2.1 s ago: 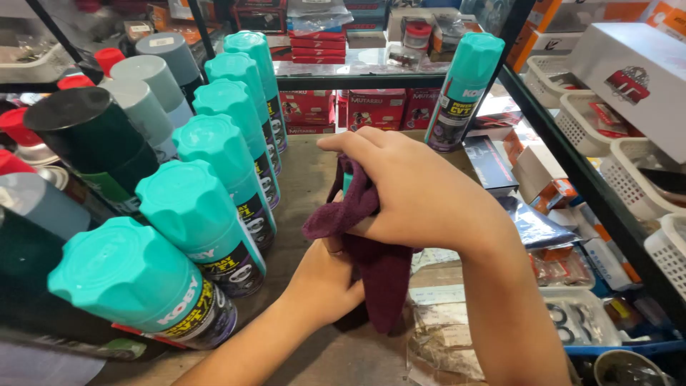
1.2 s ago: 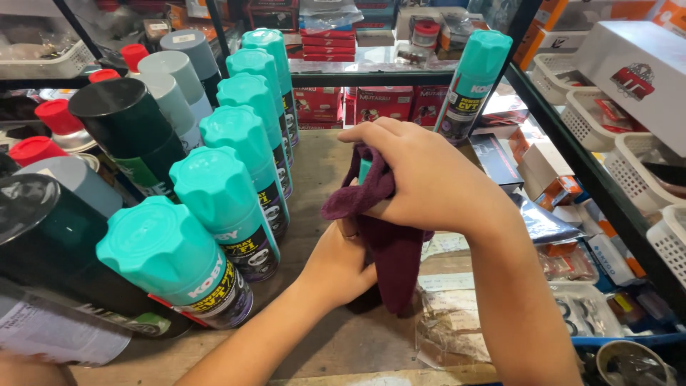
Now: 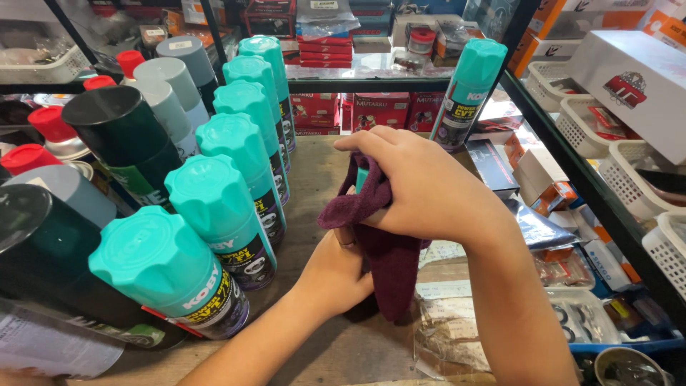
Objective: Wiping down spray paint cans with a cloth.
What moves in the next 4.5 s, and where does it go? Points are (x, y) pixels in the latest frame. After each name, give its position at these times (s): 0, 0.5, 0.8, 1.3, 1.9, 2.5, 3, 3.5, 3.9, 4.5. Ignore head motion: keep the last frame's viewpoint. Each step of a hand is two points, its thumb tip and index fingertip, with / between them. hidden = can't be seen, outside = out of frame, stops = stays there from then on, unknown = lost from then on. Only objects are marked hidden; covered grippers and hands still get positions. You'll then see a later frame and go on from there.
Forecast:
maroon cloth: (384, 243) (385, 244) (386, 242) (382, 240) (403, 219) (397, 219) (400, 213) (404, 238) stops
left hand: (389, 270)/(366, 205) (388, 270)/(360, 201) (389, 270)/(358, 198) (389, 269)/(350, 195) (380, 273)/(352, 187) (388, 270)/(364, 192) (395, 269)/(355, 185) (387, 271)/(357, 194) (388, 269)/(362, 195) (392, 270)/(348, 189)
right hand: (355, 222)/(341, 147) (357, 221)/(341, 148) (358, 218)/(343, 144) (383, 206)/(342, 142) (500, 366)/(449, 375) outside (470, 319)/(441, 299) (395, 212)/(372, 150) (397, 217)/(364, 160) (381, 221)/(398, 150)

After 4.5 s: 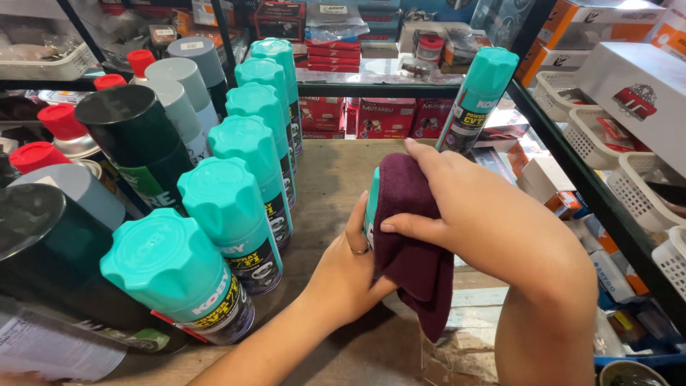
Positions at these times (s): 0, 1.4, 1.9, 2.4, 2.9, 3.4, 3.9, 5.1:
maroon cloth: (414, 249) (461, 251) (468, 249) (461, 248) (475, 199) (488, 205) (409, 263) (389, 253)
teal-capped Koby spray can: (374, 220) (392, 216) (394, 216) (393, 212) (401, 215) (400, 215) (376, 204) hidden
left hand: (401, 277)/(360, 194) (401, 270)/(372, 197) (401, 269)/(362, 199) (401, 265)/(352, 194) (402, 270)/(362, 193) (401, 272)/(370, 194) (393, 262)/(366, 194) (345, 254)/(343, 225)
right hand: (395, 227)/(412, 156) (448, 202)/(431, 191) (477, 201)/(437, 195) (450, 182)/(459, 200) (500, 168)/(476, 150) (563, 156)/(505, 181) (503, 231)/(427, 189) (400, 175)/(362, 153)

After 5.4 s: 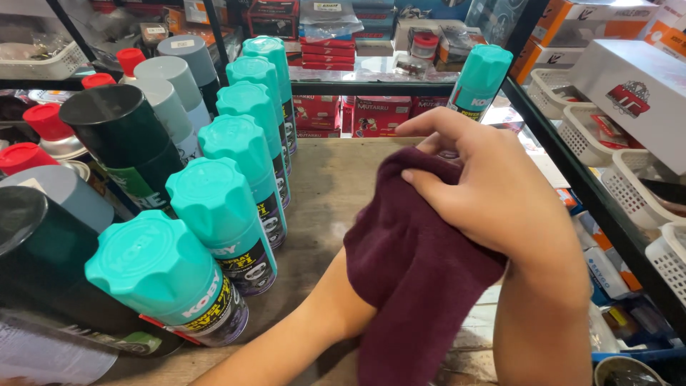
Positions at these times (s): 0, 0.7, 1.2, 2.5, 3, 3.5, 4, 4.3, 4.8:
maroon cloth: (418, 263) (387, 252) (395, 244) (423, 245) (428, 247) (438, 226) (445, 249) (428, 248) (405, 229)
left hand: (337, 257)/(334, 229) (332, 258)/(331, 234) (328, 267)/(326, 245) (389, 285)/(386, 251) (393, 288)/(385, 238) (391, 286)/(355, 211) (391, 290)/(376, 216) (394, 284)/(376, 226) (401, 288)/(394, 247)
right hand: (417, 179)/(404, 136) (399, 229)/(378, 179) (421, 231)/(388, 159) (452, 208)/(413, 161) (451, 210)/(452, 192) (450, 186)/(429, 178) (424, 222)/(392, 167) (413, 217)/(392, 194) (514, 203)/(489, 183)

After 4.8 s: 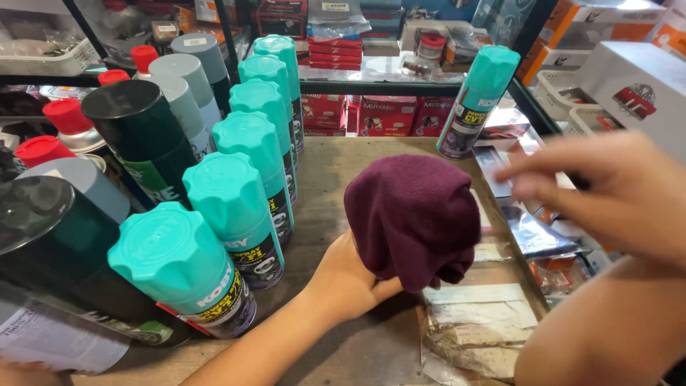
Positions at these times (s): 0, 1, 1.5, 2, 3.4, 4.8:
maroon cloth: (413, 220) (427, 235) (438, 226) (472, 231) (450, 225) (508, 206)
teal-capped Koby spray can: hidden hidden (385, 260) (400, 221) (407, 242) (402, 238)
left hand: (407, 277)/(401, 238) (405, 281)/(396, 216) (398, 274)/(397, 235) (401, 278)/(367, 198) (404, 275)/(384, 208) (395, 279)/(378, 193)
right hand: (521, 195)/(497, 175) (437, 234)/(455, 191) (459, 200)/(454, 189) (500, 214)/(476, 180) (488, 179)/(471, 197) (563, 181)/(567, 153)

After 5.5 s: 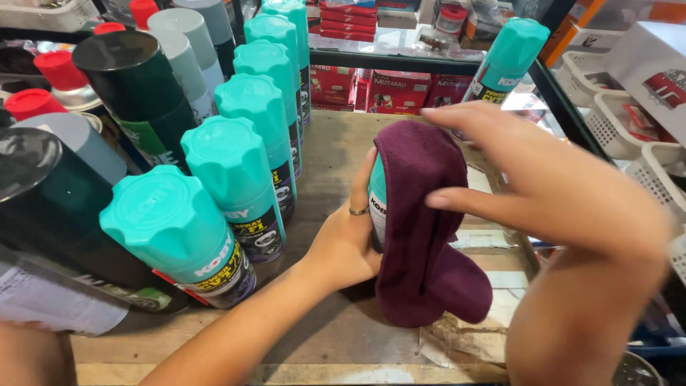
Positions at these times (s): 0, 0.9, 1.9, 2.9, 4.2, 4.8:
maroon cloth: (423, 227) (434, 227) (463, 221) (430, 234) (417, 229) (434, 219)
teal-capped Koby spray can: (379, 204) (392, 203) (402, 192) (383, 190) hidden (385, 246)
left hand: (400, 249)/(370, 151) (397, 253)/(376, 156) (397, 250)/(380, 159) (396, 252)/(377, 158) (395, 261)/(400, 229) (395, 264)/(401, 222)
right hand: (443, 205)/(433, 119) (458, 205)/(415, 117) (475, 167)/(464, 145) (390, 205)/(386, 115) (429, 225)/(405, 125) (473, 208)/(423, 137)

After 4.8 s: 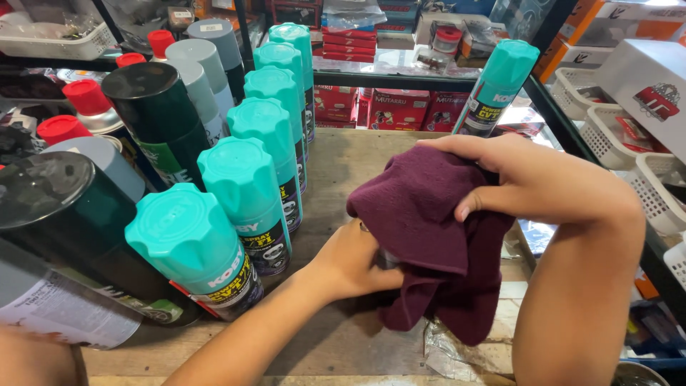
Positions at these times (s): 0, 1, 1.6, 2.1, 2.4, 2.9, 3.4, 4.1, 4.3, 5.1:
maroon cloth: (434, 231) (456, 220) (431, 245) (430, 237) (441, 238) (429, 231) (426, 244) (436, 241) (421, 241) (433, 242)
teal-capped Koby spray can: (388, 257) (395, 236) (382, 256) (389, 260) hidden hidden hidden hidden hidden hidden
left hand: (398, 275)/(403, 234) (400, 272)/(394, 192) (407, 274)/(399, 200) (409, 277)/(402, 205) (411, 275)/(421, 238) (414, 267)/(426, 225) (355, 246)/(361, 216) (399, 247)/(403, 185) (396, 246)/(396, 180) (385, 217)/(381, 174)
right hand: (471, 219)/(422, 153) (513, 203)/(475, 166) (403, 212)/(374, 175) (407, 171)/(400, 176) (429, 159)/(419, 176) (470, 118)/(468, 96) (442, 240)/(439, 167) (480, 204)/(441, 161) (465, 242)/(442, 165) (462, 205)/(447, 190)

